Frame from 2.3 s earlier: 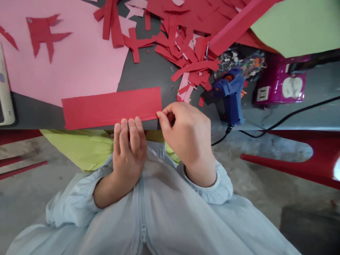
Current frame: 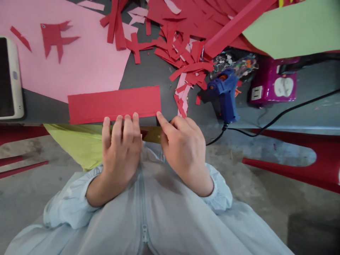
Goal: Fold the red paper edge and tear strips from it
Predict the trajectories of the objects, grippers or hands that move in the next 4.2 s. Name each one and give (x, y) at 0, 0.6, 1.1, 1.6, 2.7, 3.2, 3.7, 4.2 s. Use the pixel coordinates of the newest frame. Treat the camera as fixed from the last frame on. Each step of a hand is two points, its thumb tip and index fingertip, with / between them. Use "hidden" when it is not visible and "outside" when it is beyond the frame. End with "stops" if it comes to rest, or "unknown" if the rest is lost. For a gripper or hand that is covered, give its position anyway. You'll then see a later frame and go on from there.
long red paper rectangle: (115, 105) (115, 107) (117, 108) (117, 109) (117, 109) (97, 178) (106, 200) (110, 181)
left hand: (138, 137)/(143, 114) (121, 141)/(117, 120) (102, 145)/(96, 124) (87, 144)/(81, 124) (75, 129)/(75, 121) (4, 210)/outside outside (43, 182)/(47, 171)
right hand: (168, 129)/(156, 114) (166, 130)/(158, 116) (166, 132)/(159, 117) (164, 132)/(159, 117) (161, 132)/(157, 115) (157, 168)/(154, 129) (139, 183)/(141, 172) (142, 170)/(145, 165)

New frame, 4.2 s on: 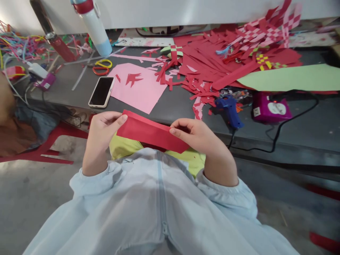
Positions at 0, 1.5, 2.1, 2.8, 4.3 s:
long red paper rectangle: (150, 133) (159, 142) (160, 149) (149, 142) (151, 143)
left hand: (126, 116)/(125, 116) (148, 128)/(148, 126) (152, 127)/(154, 130) (158, 118)/(157, 120) (159, 122)/(156, 123)
right hand: (169, 131)/(170, 135) (161, 131)/(157, 129) (157, 130)/(153, 127) (159, 119)/(161, 120) (158, 120)/(162, 120)

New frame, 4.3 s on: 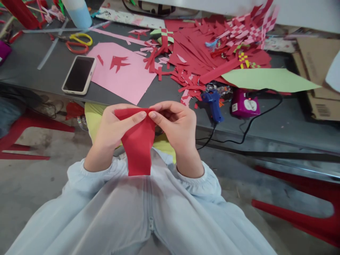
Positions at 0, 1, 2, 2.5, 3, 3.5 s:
long red paper rectangle: (138, 137) (142, 138) (144, 126) (136, 120) (116, 93) (114, 91)
left hand: (148, 114)/(143, 115) (149, 108)/(144, 112) (141, 111)/(132, 93) (139, 110)/(135, 111) (116, 95)/(111, 93) (118, 95)/(112, 94)
right hand: (146, 112)/(150, 113) (150, 111)/(154, 112) (161, 105)/(162, 107) (157, 109)/(153, 105) (159, 111)/(146, 115) (171, 106)/(150, 110)

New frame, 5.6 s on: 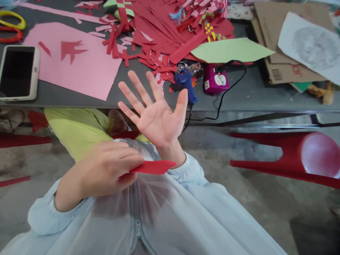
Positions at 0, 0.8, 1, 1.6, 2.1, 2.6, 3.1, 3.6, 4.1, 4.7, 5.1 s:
long red paper rectangle: hidden (149, 167) (148, 166) (141, 160) (140, 157) (108, 121) (123, 130) (118, 134) (120, 134) (115, 131) (119, 137)
right hand: (184, 87)/(152, 70) (186, 87)/(155, 68) (185, 89)/(153, 68) (191, 86)/(149, 67) (184, 83)/(157, 81) (144, 97)/(141, 115) (125, 112)/(128, 110) (122, 113)/(128, 114) stops

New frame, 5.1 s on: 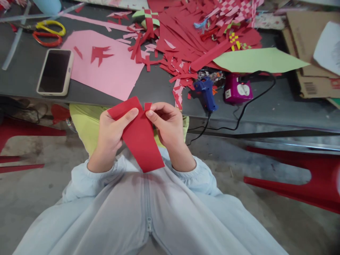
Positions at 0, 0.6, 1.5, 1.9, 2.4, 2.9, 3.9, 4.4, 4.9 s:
long red paper rectangle: (139, 135) (136, 129) (138, 133) (136, 129) (137, 131) (134, 131) (120, 123) (114, 125) (113, 123)
left hand: (139, 109)/(133, 113) (140, 112)/(134, 113) (138, 111)/(132, 110) (141, 114)/(134, 114) (140, 111)/(132, 110) (139, 109)/(133, 110) (121, 104)/(117, 102) (115, 104)/(110, 104) (115, 104)/(112, 104)
right hand: (146, 111)/(148, 113) (145, 112)/(147, 114) (145, 114)/(147, 114) (145, 112)/(147, 114) (146, 109)/(147, 111) (142, 109)/(143, 112) (122, 102)/(127, 104) (115, 101)/(122, 105) (117, 104)/(123, 107)

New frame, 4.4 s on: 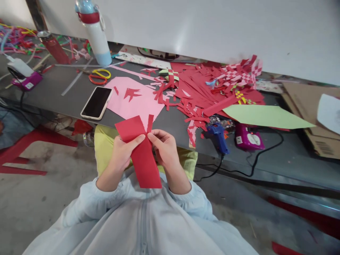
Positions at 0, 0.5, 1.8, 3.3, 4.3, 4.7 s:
long red paper rectangle: (141, 152) (140, 149) (149, 152) (154, 123) (160, 112) (159, 111)
left hand: (146, 135)/(140, 132) (146, 135)/(140, 133) (155, 139)/(149, 136) (162, 116)/(155, 114) (167, 109)/(161, 107) (167, 110)/(160, 107)
right hand: (147, 133)/(149, 136) (147, 135)/(150, 137) (157, 139)/(157, 140) (163, 116)/(164, 118) (169, 107)/(168, 112) (168, 108)/(168, 112)

